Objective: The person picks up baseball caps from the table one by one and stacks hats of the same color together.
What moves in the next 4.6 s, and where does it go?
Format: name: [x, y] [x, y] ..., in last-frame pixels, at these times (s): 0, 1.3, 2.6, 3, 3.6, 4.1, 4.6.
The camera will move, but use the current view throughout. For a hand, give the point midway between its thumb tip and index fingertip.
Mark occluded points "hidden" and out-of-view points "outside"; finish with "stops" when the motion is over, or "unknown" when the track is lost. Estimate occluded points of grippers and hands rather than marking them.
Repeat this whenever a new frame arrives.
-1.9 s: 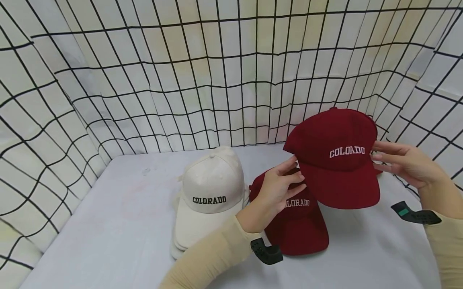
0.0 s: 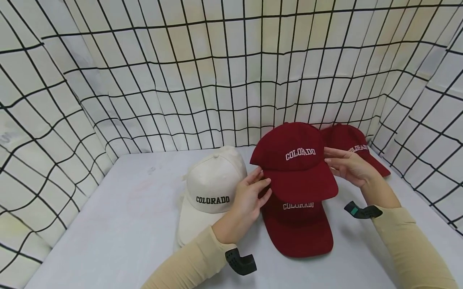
red Colorado baseball cap: [294, 161] [290, 169] [292, 176] [294, 183] [295, 191] [295, 198] [294, 202]
left hand: [256, 172] [255, 184] [255, 190] [256, 197] [256, 204] [255, 206] [255, 211]
right hand: [316, 153] [309, 165] [315, 175] [317, 178] [317, 186] [316, 193] [314, 196]

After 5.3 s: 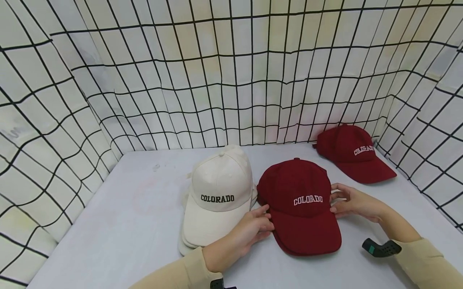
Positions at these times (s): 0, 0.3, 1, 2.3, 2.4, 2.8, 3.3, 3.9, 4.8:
red Colorado baseball cap: [300, 205] [300, 205] [300, 205] [290, 195] stops
left hand: [261, 214] [261, 214] [262, 213] [277, 168] [281, 163] [298, 148] [327, 144] [343, 151] [343, 176]
right hand: [319, 199] [318, 200] [318, 202] [351, 170] [355, 167] [368, 160] [378, 159] [386, 165] [377, 165]

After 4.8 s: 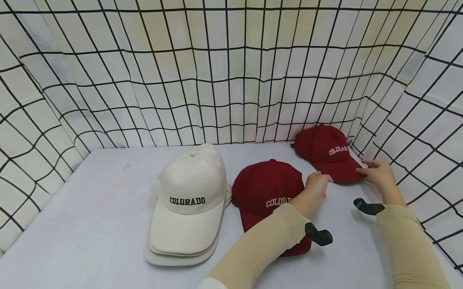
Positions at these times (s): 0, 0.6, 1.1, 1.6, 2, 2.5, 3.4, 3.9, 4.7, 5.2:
red Colorado baseball cap: [328, 153] [325, 155] [330, 150] [332, 144] [335, 137] [330, 135] [315, 131] [303, 137] [281, 146] [273, 152]
left hand: [318, 176] [315, 179] [316, 175] [316, 171] [317, 166] [310, 166] [296, 166] [283, 172] [260, 177] [245, 172]

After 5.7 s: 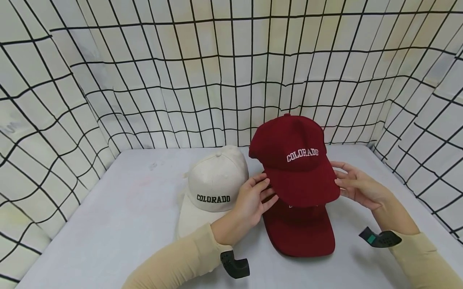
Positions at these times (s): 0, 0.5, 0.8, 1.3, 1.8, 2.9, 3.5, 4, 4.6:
red Colorado baseball cap: [295, 160] [294, 167] [295, 172] [294, 172] [294, 174] [296, 181] [296, 189] [296, 191] [296, 194]
left hand: [259, 176] [258, 180] [258, 184] [258, 186] [258, 188] [259, 194] [259, 200] [260, 202] [259, 206]
right hand: [321, 171] [320, 177] [322, 182] [320, 182] [321, 186] unknown

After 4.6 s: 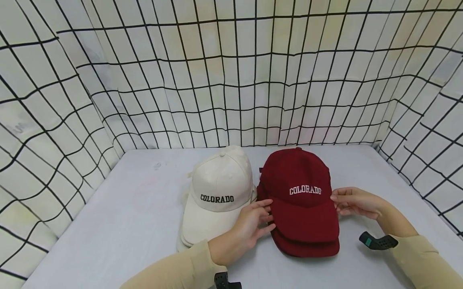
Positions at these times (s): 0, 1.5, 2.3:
left hand: [262, 206] [261, 210] [240, 198]
right hand: [323, 200] [323, 204] [332, 184]

